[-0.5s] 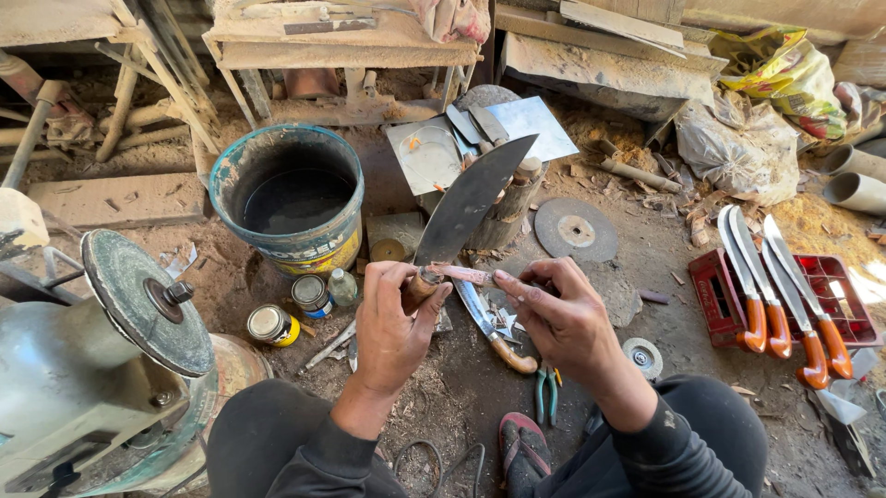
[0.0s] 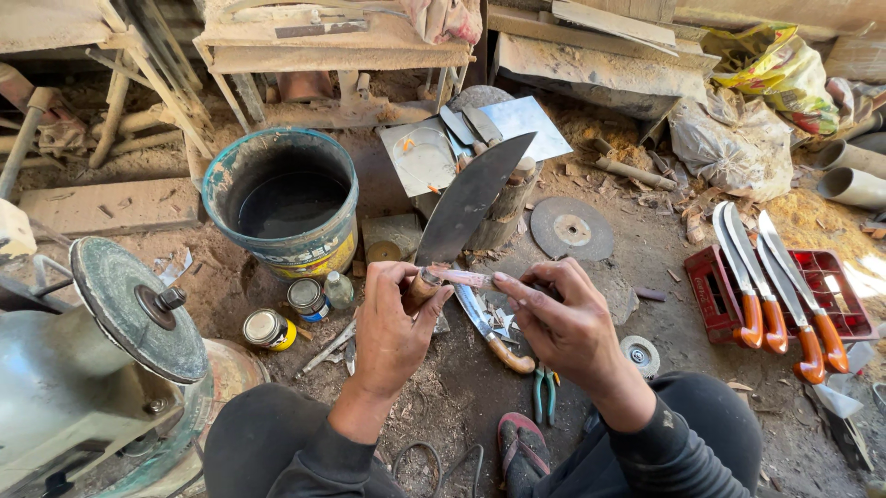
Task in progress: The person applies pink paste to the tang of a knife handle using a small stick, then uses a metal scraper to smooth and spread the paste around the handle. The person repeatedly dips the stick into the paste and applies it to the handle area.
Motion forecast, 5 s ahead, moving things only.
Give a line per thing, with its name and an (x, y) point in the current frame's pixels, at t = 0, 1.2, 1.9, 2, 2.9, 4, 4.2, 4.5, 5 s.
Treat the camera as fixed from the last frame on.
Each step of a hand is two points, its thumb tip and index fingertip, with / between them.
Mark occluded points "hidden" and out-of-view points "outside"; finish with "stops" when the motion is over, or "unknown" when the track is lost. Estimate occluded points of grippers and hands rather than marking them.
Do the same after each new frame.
large dark-bladed knife with wooden handle: (460, 214) (339, 205) (321, 201) (324, 200) (432, 196) (461, 208) (462, 210) (461, 206) (460, 197)
small flat stick coated in pink paste: (465, 277) (457, 270) (423, 341) (421, 337) (454, 266) (478, 283) (481, 276) (477, 277) (486, 273)
left hand: (448, 290)/(415, 269) (381, 266)/(356, 246) (351, 264)/(327, 237) (350, 264)/(328, 238) (439, 291)/(422, 262) (454, 294)/(436, 260) (461, 299)/(442, 272) (464, 304)/(447, 277) (445, 291)/(452, 268)
right hand: (515, 301)/(501, 277) (480, 289)/(473, 282) (430, 350)/(424, 342) (423, 350)/(418, 343) (487, 287)/(478, 266) (522, 299)/(511, 281) (515, 298)/(511, 276) (510, 301)/(506, 279) (520, 297)/(516, 274)

